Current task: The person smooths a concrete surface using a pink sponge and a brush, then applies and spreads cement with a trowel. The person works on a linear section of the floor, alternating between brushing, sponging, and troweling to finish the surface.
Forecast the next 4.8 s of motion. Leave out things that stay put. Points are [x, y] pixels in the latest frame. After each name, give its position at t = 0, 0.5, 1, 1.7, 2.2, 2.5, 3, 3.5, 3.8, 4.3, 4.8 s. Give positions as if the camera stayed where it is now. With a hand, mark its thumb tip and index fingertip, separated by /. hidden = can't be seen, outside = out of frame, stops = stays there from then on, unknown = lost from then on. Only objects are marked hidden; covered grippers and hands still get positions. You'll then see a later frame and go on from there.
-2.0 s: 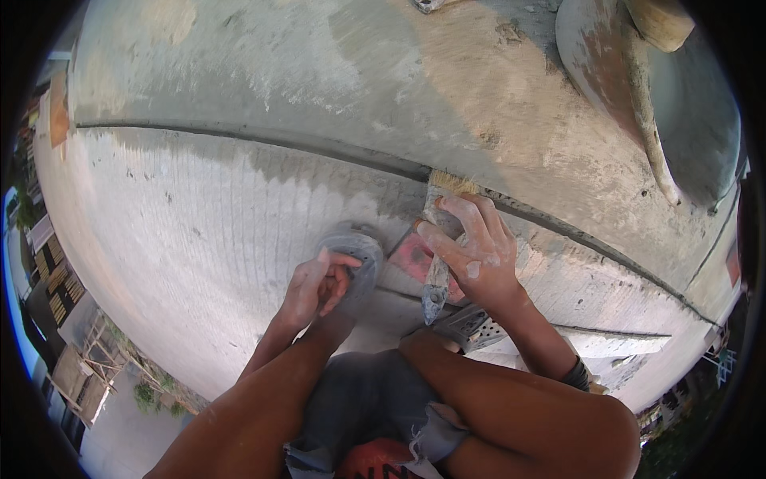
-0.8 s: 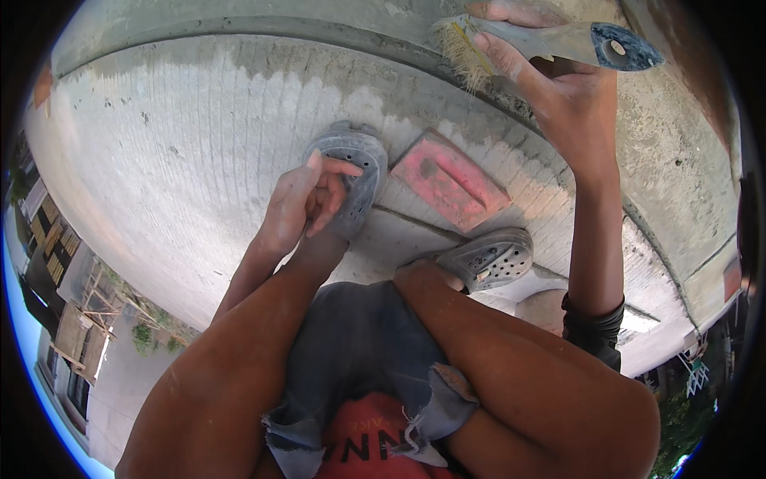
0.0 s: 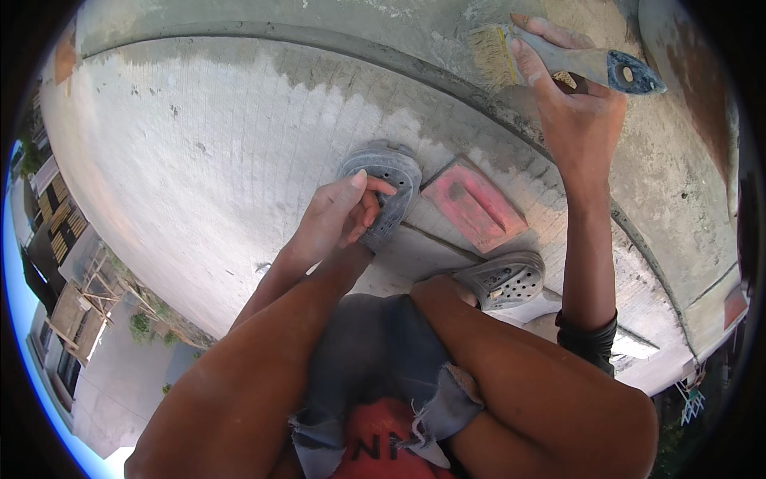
paintbrush with grey-blue handle: [563, 63] [584, 79] [587, 115] [631, 160] [661, 207] [671, 231] [675, 263] [657, 257] [486, 258] [468, 206] [391, 104]
pink rectangular sponge float: [474, 206] [474, 206] [474, 206] [474, 206] [474, 206] [474, 206] [474, 206] [474, 206] [470, 200] [463, 191] [457, 182]
left hand: [358, 169]/[390, 197] [358, 158]/[392, 185] [386, 155]/[410, 185] [395, 149]/[416, 179] [392, 140]/[408, 166] [391, 132]/[404, 157] [381, 118]/[397, 147] [466, 163]/[456, 184] [459, 144]/[477, 195] [462, 163]/[461, 179] [402, 87]/[398, 93]
right hand: [511, 49]/[527, 25] [519, 56]/[534, 29] [561, 98]/[573, 80] [609, 137]/[618, 120] [653, 184]/[659, 171] [668, 212]/[674, 199] [679, 242]/[683, 236] [665, 250]/[664, 238] [483, 254]/[511, 232] [497, 266]/[510, 252] [451, 192]/[470, 171]

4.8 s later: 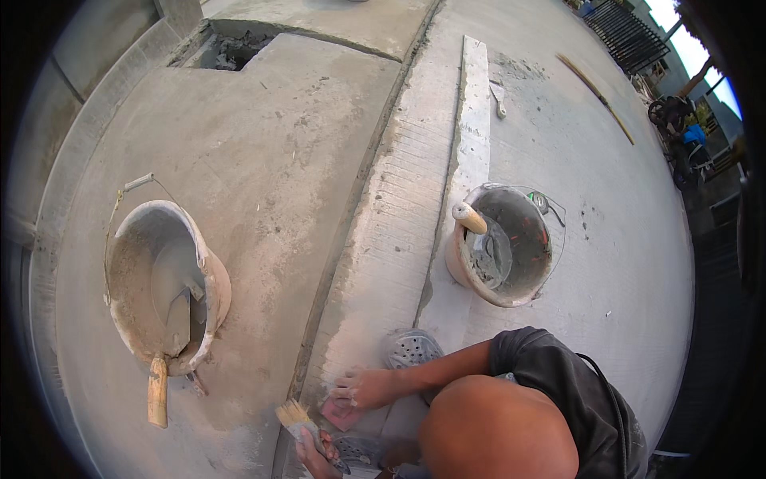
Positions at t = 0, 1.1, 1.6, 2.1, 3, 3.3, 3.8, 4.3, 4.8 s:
paintbrush with grey-blue handle: [311, 436] [339, 433] [341, 427] [342, 431] [340, 435] [337, 430] [337, 429] [339, 428] [349, 429]
pink rectangular sponge float: [342, 408] [548, 253] [424, 326] [358, 326] [359, 346] [349, 335] [359, 355] [360, 402] [355, 332]
left hand: [298, 434]/[307, 431] [333, 425]/[342, 429] [334, 417]/[347, 423] [330, 424]/[343, 425] [330, 427]/[344, 429] [328, 424]/[342, 426] [329, 422]/[342, 423] [332, 420]/[346, 414] [335, 425]/[354, 423]
right hand: [352, 408]/[336, 400] [549, 244]/[541, 248] [444, 301]/[411, 295] [361, 324]/[338, 311] [362, 346]/[341, 329] [352, 334]/[333, 317] [360, 350]/[343, 335] [350, 386]/[337, 382] [335, 326]/[331, 317]

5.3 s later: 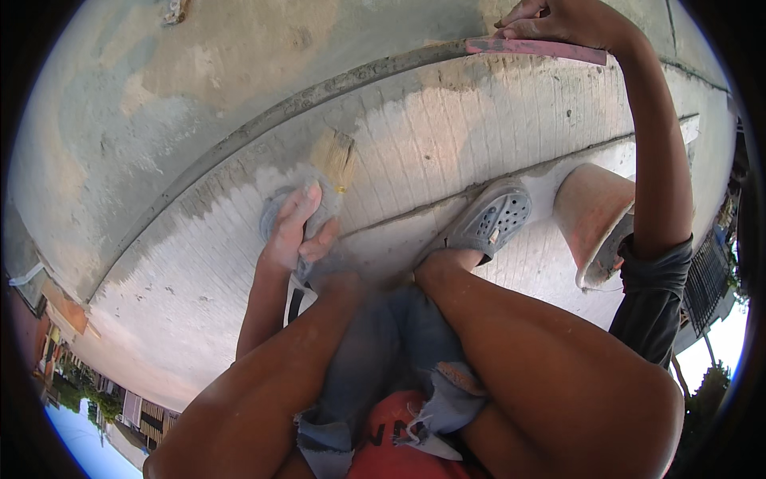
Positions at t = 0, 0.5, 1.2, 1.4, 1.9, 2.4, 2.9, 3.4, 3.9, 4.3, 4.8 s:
paintbrush with grey-blue handle: [320, 201] [321, 200] [321, 201] [321, 203] [319, 200] [322, 203] [316, 211] [317, 208] [306, 212] stops
pink rectangular sponge float: [535, 50] [500, 46] [499, 51] [513, 49] [490, 56] [472, 97] [490, 92] [479, 95] [429, 151] [413, 160] [392, 126]
left hand: [307, 182]/[333, 202] [307, 180]/[333, 201] [306, 181]/[331, 209] [306, 181]/[332, 205] [306, 184]/[330, 202] [308, 184]/[329, 211] [302, 186]/[326, 208] [300, 187]/[325, 206] [288, 193]/[318, 209] [286, 197]/[318, 207] [282, 202]/[317, 217]
right hand: [517, 36]/[511, 31] [485, 33]/[487, 36] [486, 38]/[485, 39] [487, 37]/[485, 38] [474, 41]/[468, 43] [445, 76]/[443, 62] [481, 101]/[490, 74] [472, 110]/[475, 81] [435, 153]/[423, 125] [425, 160]/[408, 133] [408, 149]/[379, 120]

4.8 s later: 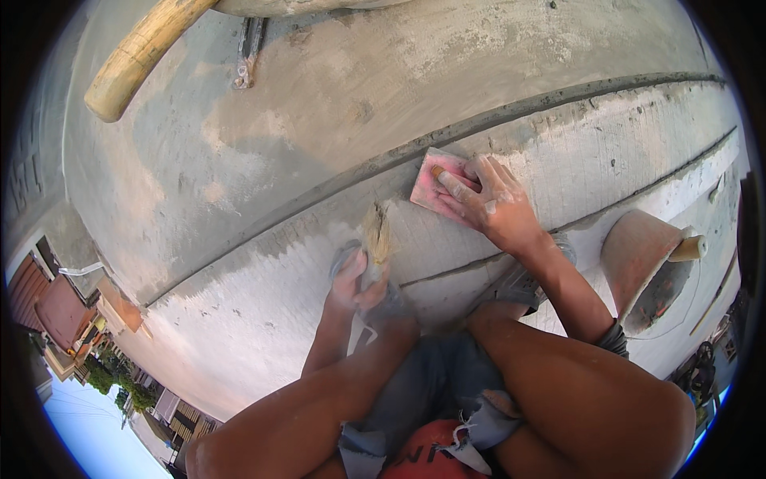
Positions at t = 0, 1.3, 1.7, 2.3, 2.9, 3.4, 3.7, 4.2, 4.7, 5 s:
paintbrush with grey-blue handle: [375, 263] [410, 252] [373, 258] [388, 253] [386, 251] [386, 249] [387, 251] [378, 259] [378, 260] [383, 256]
pink rectangular sponge float: [450, 189] [450, 225] [555, 173] [588, 105] [564, 106] [549, 115] [545, 112] [606, 192] [644, 426] [649, 424]
left hand: [353, 251]/[382, 266] [382, 233]/[411, 240] [362, 241]/[387, 253] [375, 238]/[399, 247] [373, 237]/[398, 242] [374, 238]/[397, 245] [373, 239]/[396, 248] [369, 244]/[391, 255] [370, 243]/[383, 257] [381, 243]/[387, 260]
right hand: [464, 210]/[439, 184] [453, 210]/[431, 195] [559, 154]/[560, 131] [573, 87]/[573, 83] [543, 95]/[548, 92] [522, 105]/[527, 99] [517, 107]/[521, 100] [627, 184]/[588, 148] [677, 350]/[680, 339] [662, 333]/[659, 323]

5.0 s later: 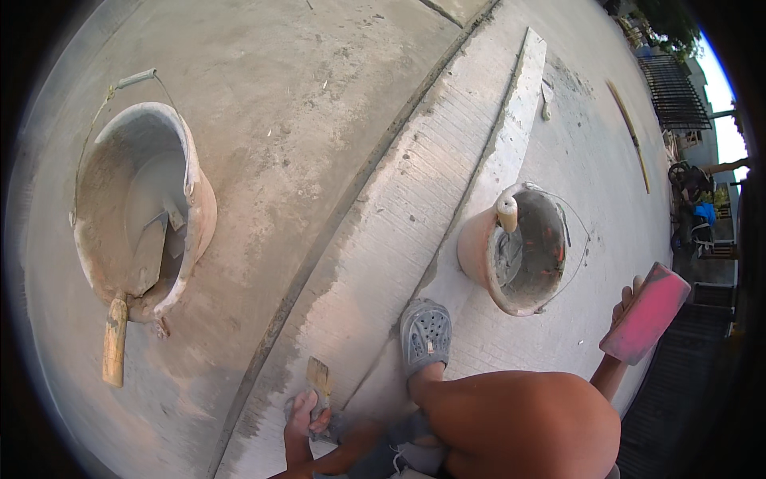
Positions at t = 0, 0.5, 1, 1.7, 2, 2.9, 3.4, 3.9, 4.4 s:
pink rectangular sponge float: [645, 314] [539, 249] [545, 264] [530, 270] [418, 240] [376, 248] [378, 256] [379, 243] [380, 218]
right hand: [578, 260]/[571, 257] [537, 226]/[534, 230] [539, 251]/[528, 249] [530, 251]/[513, 242] [421, 220]/[407, 219] [371, 237]/[363, 217] [372, 239]/[363, 221] [372, 233]/[365, 213] [377, 208]/[372, 188]

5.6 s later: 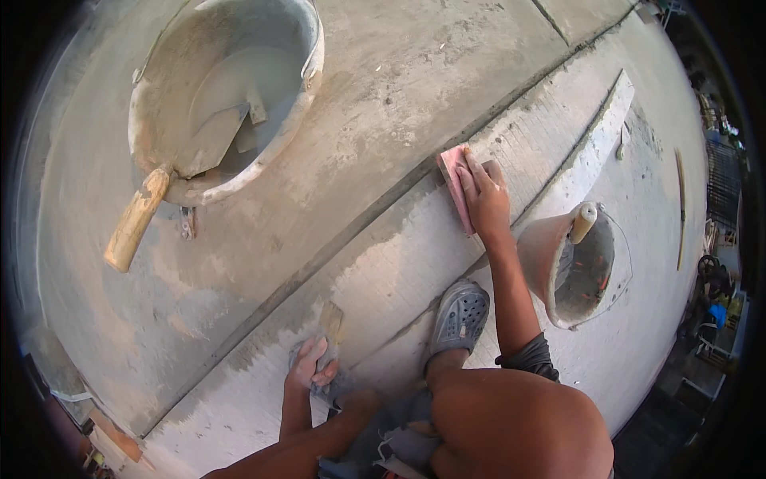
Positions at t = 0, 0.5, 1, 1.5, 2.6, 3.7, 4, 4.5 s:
paintbrush with grey-blue handle: [328, 345] [327, 341] [329, 339] [358, 344] [327, 340] [342, 350] [343, 341] [344, 338]
pink rectangular sponge float: [460, 188] [457, 182] [452, 189] [406, 281] [406, 312] [466, 169] [459, 194] [459, 195]
left hand: [318, 337]/[335, 348] [319, 333]/[336, 345] [320, 331]/[338, 339] [360, 329]/[378, 335] [318, 349]/[324, 333] [353, 349]/[349, 347] [352, 341]/[348, 343] [349, 336]/[348, 338]
right hand: [462, 174]/[467, 154] [458, 167]/[461, 149] [452, 178]/[452, 158] [406, 266]/[398, 273] [396, 296]/[381, 296] [464, 170]/[462, 151] [458, 187]/[455, 166] [449, 192]/[448, 171]

